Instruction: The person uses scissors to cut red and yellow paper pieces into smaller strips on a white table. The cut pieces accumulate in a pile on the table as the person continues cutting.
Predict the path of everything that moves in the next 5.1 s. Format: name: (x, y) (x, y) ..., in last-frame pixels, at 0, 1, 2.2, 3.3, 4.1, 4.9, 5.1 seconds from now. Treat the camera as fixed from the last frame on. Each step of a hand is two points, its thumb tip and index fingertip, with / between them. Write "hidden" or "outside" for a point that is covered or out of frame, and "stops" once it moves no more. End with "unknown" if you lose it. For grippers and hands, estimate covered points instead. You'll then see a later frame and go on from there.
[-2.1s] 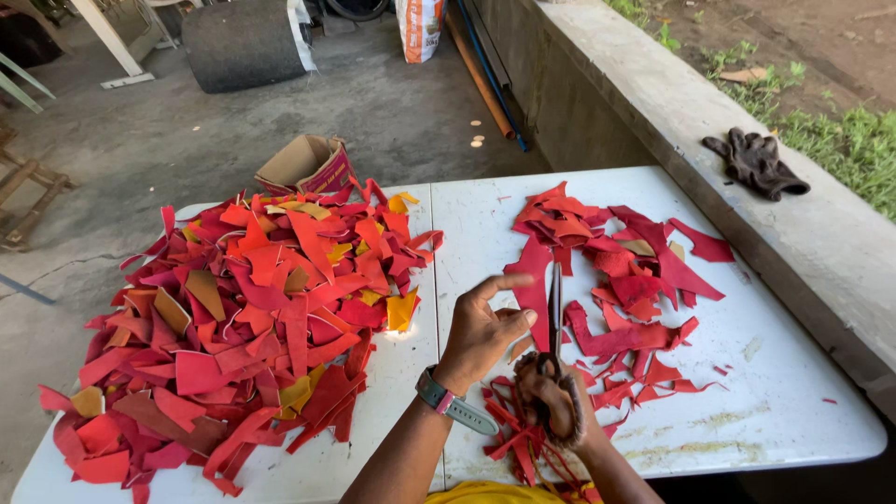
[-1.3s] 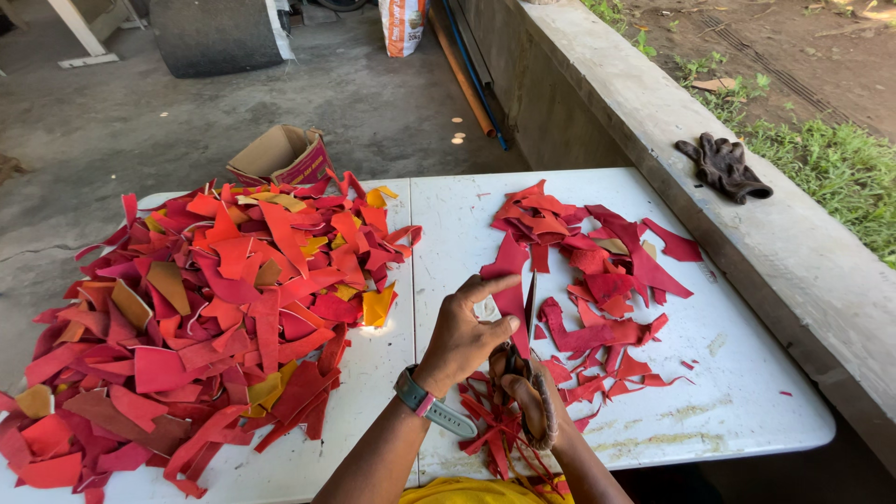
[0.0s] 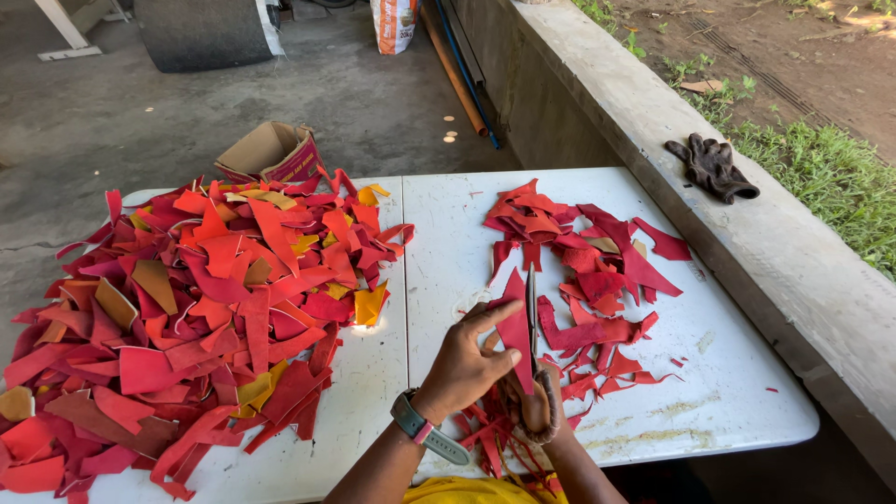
large metal scissors with wrapped handles: (535, 357) (637, 373) (660, 366) (515, 363) (609, 359) (640, 363) (629, 349)
tapered red paper piece: (514, 325) (405, 288) (385, 305) stops
long crimson paper piece: (578, 333) (578, 333) (596, 331) (485, 275) (394, 256) (389, 277) (389, 277)
left hand: (515, 354)/(521, 304) (413, 321)/(423, 271) (558, 347)/(565, 325) (492, 301)/(492, 272) (410, 281)/(396, 247) (559, 344)/(553, 336) (543, 324)/(540, 315)
right hand: (514, 368)/(502, 377) (613, 382)/(612, 402) (636, 373)/(633, 392) (504, 391)/(500, 386) (583, 376)/(578, 391) (600, 368)/(607, 380) (579, 363)/(597, 359)

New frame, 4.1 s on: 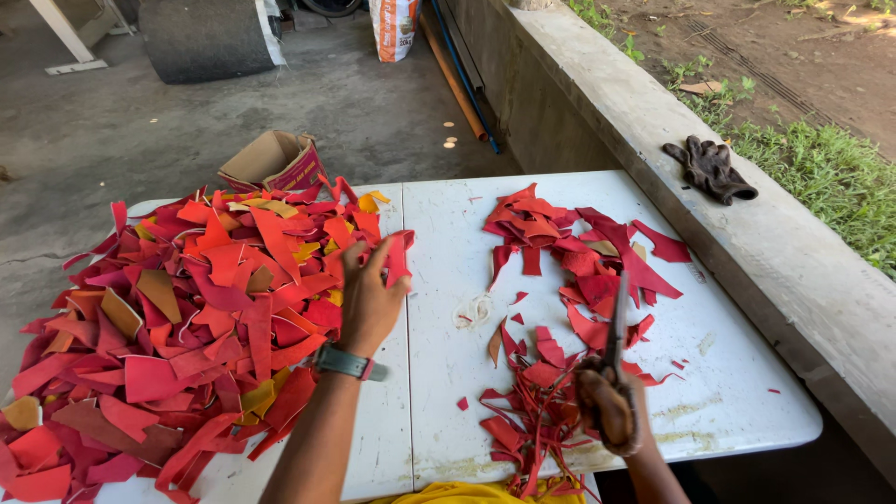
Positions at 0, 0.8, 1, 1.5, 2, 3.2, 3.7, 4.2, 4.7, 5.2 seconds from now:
large metal scissors with wrapped handles: (613, 357) (645, 361) (633, 347) (572, 324) (570, 329) (512, 365) (511, 364) (519, 372) stops
long crimson paper piece: (398, 256) (395, 279) stops
crimson paper strip: (549, 347) (558, 352) (550, 331) (497, 317) (494, 313) (482, 272) (488, 292) (498, 318) (506, 340) (504, 345)
left hand: (414, 280)/(399, 247) (563, 342)/(557, 334) (547, 322)/(543, 314) (483, 295)/(468, 283) (497, 309)/(493, 289) (489, 293)/(484, 226) (492, 315)/(490, 251) (502, 329)/(502, 278) (509, 347)/(508, 292) (509, 354)/(507, 299)
right hand: (587, 374)/(583, 389) (604, 366)/(611, 378) (583, 361)/(601, 357) (525, 353)/(538, 341) (516, 352)/(534, 345) (497, 389)/(494, 393) (495, 383)/(495, 392) (497, 385)/(495, 393) (490, 382)/(494, 388) (493, 386)/(496, 402)

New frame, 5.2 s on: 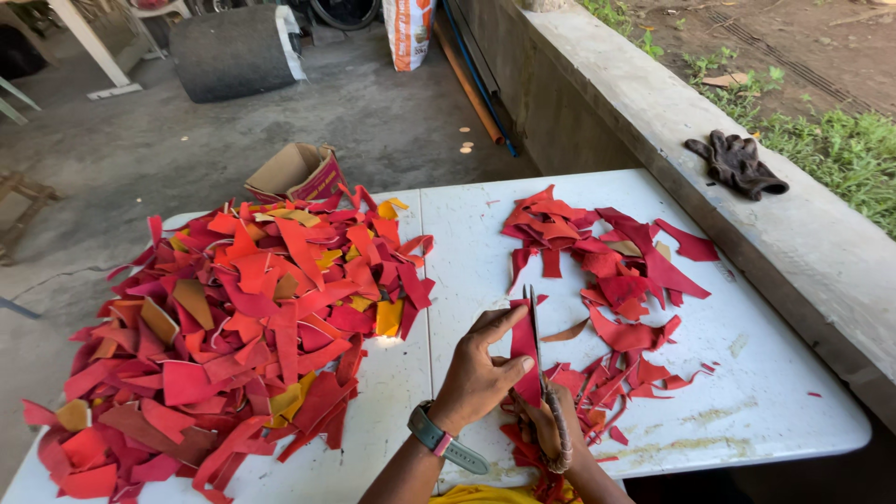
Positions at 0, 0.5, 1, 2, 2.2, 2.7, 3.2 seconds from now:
large metal scissors with wrapped handles: (542, 381) (544, 371) (692, 365) (722, 361) (743, 357) (749, 355) (728, 358)
crimson paper strip: (525, 350) (497, 325) hidden hidden hidden hidden hidden
bunch of thin red paper trimmings: (585, 406) (585, 406) (574, 413) (583, 399) (586, 401) (602, 440) (606, 439)
curved orange-red paper piece: (629, 335) (629, 335) (629, 335) (629, 335) (629, 335) (638, 330) (605, 333)
left hand: (530, 360)/(527, 304) (498, 329)/(488, 279) (516, 476)/(532, 393) (528, 439)/(538, 419) (551, 366)/(551, 332) (619, 358)/(620, 334) (593, 339)/(594, 333)
right hand: (516, 392)/(520, 408) (529, 381)/(530, 406) (661, 369)/(659, 389) (697, 364)/(690, 381) (717, 364)/(711, 386) (727, 360)/(718, 381) (706, 358)/(693, 372)

